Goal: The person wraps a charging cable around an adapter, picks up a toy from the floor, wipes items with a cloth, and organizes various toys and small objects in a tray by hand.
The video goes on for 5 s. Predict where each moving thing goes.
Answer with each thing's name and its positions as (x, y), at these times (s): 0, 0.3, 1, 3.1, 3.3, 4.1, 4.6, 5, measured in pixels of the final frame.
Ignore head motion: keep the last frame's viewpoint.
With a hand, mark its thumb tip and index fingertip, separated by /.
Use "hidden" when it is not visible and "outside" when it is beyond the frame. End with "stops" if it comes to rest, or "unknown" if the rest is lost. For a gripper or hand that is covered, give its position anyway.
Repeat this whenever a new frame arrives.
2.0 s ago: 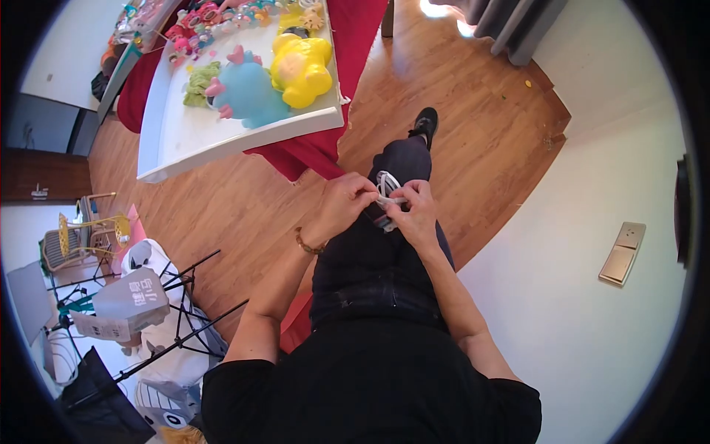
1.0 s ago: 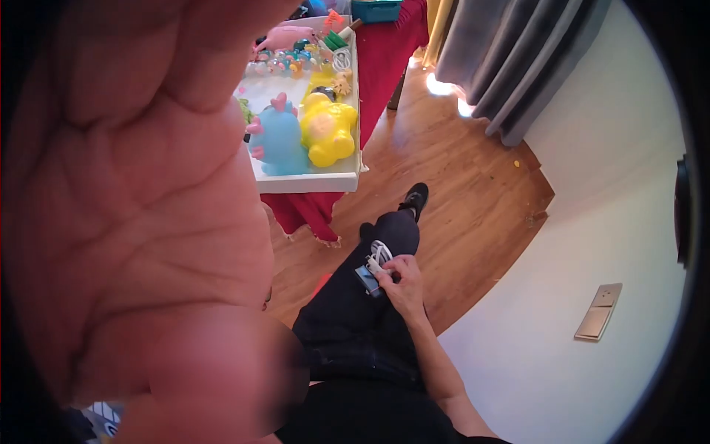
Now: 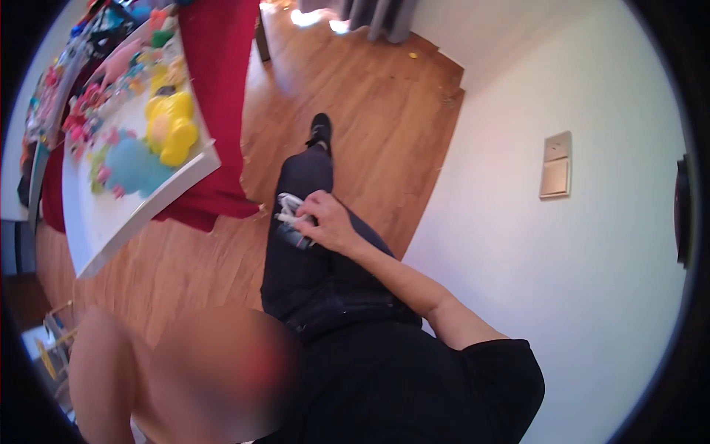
left hand: (241, 388)/(230, 360) (279, 398)/(293, 389) (289, 397)/(307, 391) unknown

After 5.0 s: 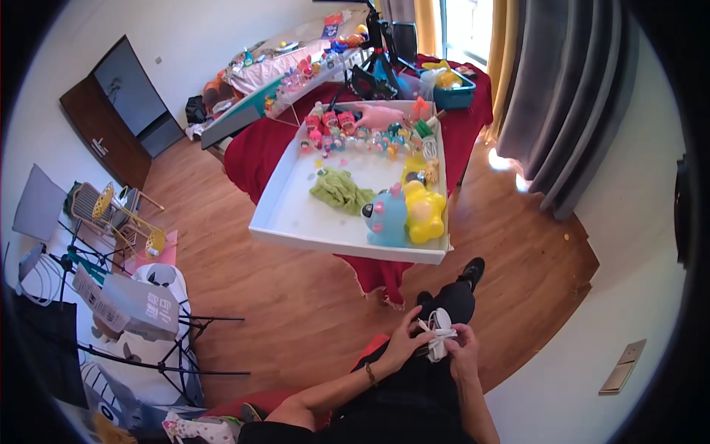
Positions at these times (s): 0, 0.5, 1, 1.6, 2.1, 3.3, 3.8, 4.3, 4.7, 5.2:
white charger with wrapped cable: (438, 334) (420, 341) (273, 222) (304, 212) (325, 212) hidden hidden hidden hidden hidden
left hand: (431, 335)/(421, 308) (418, 355)/(411, 321) (291, 257)/(278, 214) (285, 214)/(304, 208) (284, 219)/(288, 211) (534, 275)/(535, 274) unknown
right hand: (445, 342)/(453, 327) (426, 354)/(437, 338) (432, 347)/(434, 330) (437, 340)/(438, 330) (430, 339)/(429, 332) (582, 251)/(584, 247) unknown

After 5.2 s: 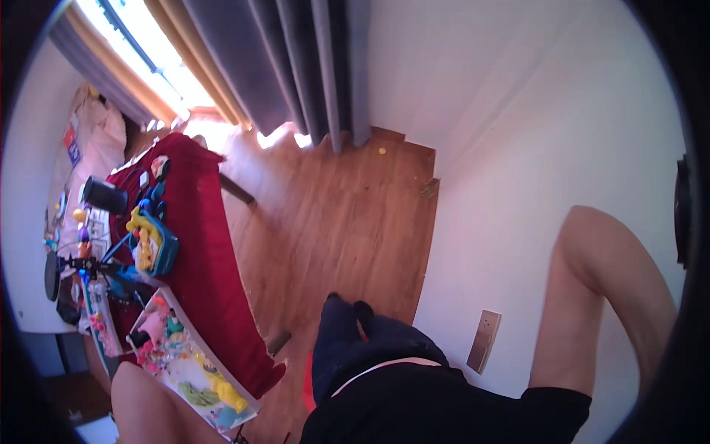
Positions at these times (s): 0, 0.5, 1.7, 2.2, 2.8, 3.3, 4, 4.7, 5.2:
small yellow shell toy: (382, 150) (382, 150) (382, 150) (382, 150) (381, 155) (336, 141) (275, 218) (200, 323) (171, 343)
left hand: outside (172, 136)/(186, 109) (361, 146)/(363, 139) (421, 194)/(419, 192) (411, 182)/(412, 180) (411, 185)/(409, 182) (279, 249)/(270, 247) (208, 327)/(206, 327) (174, 360)/(173, 357)

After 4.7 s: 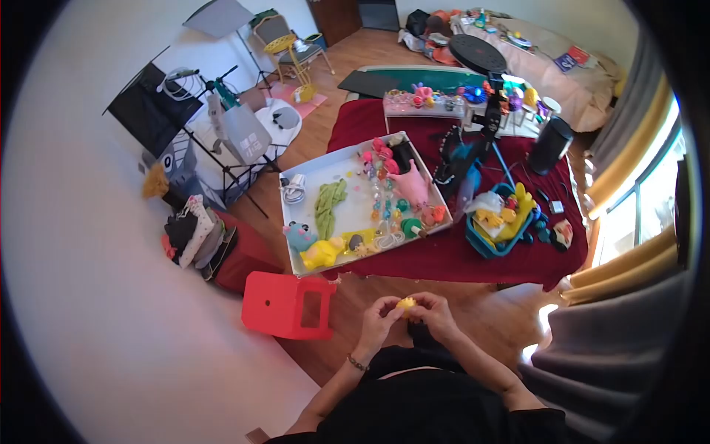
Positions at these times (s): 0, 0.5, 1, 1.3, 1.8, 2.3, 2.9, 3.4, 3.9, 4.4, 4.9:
small yellow shell toy: (407, 304) (395, 242) (347, 171) (343, 165) (352, 166) stops
green cloth: (328, 205) (328, 205) (328, 205) (328, 205) (328, 205) (328, 205) (328, 205) (328, 205) (331, 195) (332, 206) (519, 244)
left hand: (400, 307)/(401, 300) (376, 244)/(379, 240) (272, 215)/(275, 210) unknown
right hand: (411, 309)/(407, 300) (401, 241)/(396, 237) (350, 172)/(351, 170) (344, 165)/(347, 162) (356, 167)/(358, 167) (400, 217)/(401, 213) (417, 222)/(415, 216) (417, 228)/(413, 223) (423, 222)/(420, 217) (407, 227)/(404, 216) (540, 224)/(544, 216)

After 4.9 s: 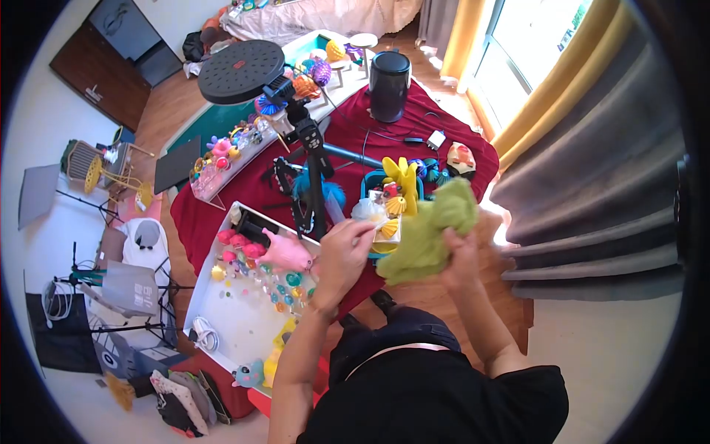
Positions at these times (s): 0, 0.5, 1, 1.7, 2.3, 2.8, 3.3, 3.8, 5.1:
green cloth: (430, 233) (471, 227) (380, 222) (370, 245) (333, 270) (380, 240) (403, 234) (446, 214) (386, 211)
spiky yellow shell toy: (396, 205) hidden hidden hidden (298, 300) (212, 282) stops
yellow shell cluster toy: (388, 229) hidden hidden hidden hidden hidden hidden hidden (376, 238)
left hand: (371, 233)/(371, 229) (412, 201)/(411, 186) (389, 213)/(392, 198) (375, 269)/(358, 242) (299, 307)/(282, 289) (214, 286)/(206, 281) (214, 284)/(208, 278) (202, 282)/(203, 283) (375, 243)/(374, 227)
right hand: (445, 227)/(442, 207) (504, 216)/(498, 201) (406, 221)/(397, 209) (375, 248)/(366, 242) (309, 279)/(299, 272) (381, 233)/(373, 214) (410, 224)/(403, 209) (476, 199)/(468, 182) (392, 215)/(389, 202)

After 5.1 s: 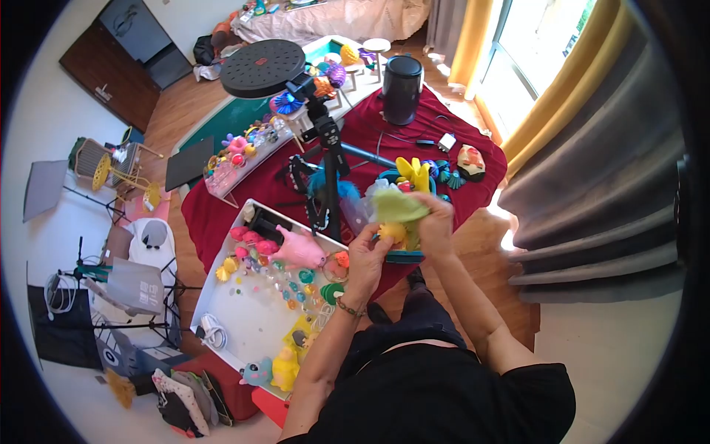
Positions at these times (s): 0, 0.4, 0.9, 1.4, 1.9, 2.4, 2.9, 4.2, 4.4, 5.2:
green cloth: (399, 209) (393, 215) (412, 194) (401, 210) (384, 231) (393, 239) (396, 245) stops
yellow shell cluster toy: (392, 233) (397, 236) (387, 221) (377, 233) (315, 253) (213, 302) (216, 290) (212, 296) (218, 300) (217, 294)
left hand: (391, 237)/(390, 221) (379, 230)/(379, 214) (371, 233)/(372, 218) (372, 245)/(367, 220) (316, 267)/(298, 245) (215, 302)/(210, 296) (216, 292)/(207, 279) (211, 303)/(204, 304) (214, 305)/(208, 304) (223, 303)/(209, 292)
right hand: (408, 209)/(406, 196) (397, 223)/(397, 205) (410, 207)/(403, 196) (404, 211)/(399, 199) (386, 215)/(384, 196) (396, 223)/(391, 208) (397, 230)/(392, 217) stops

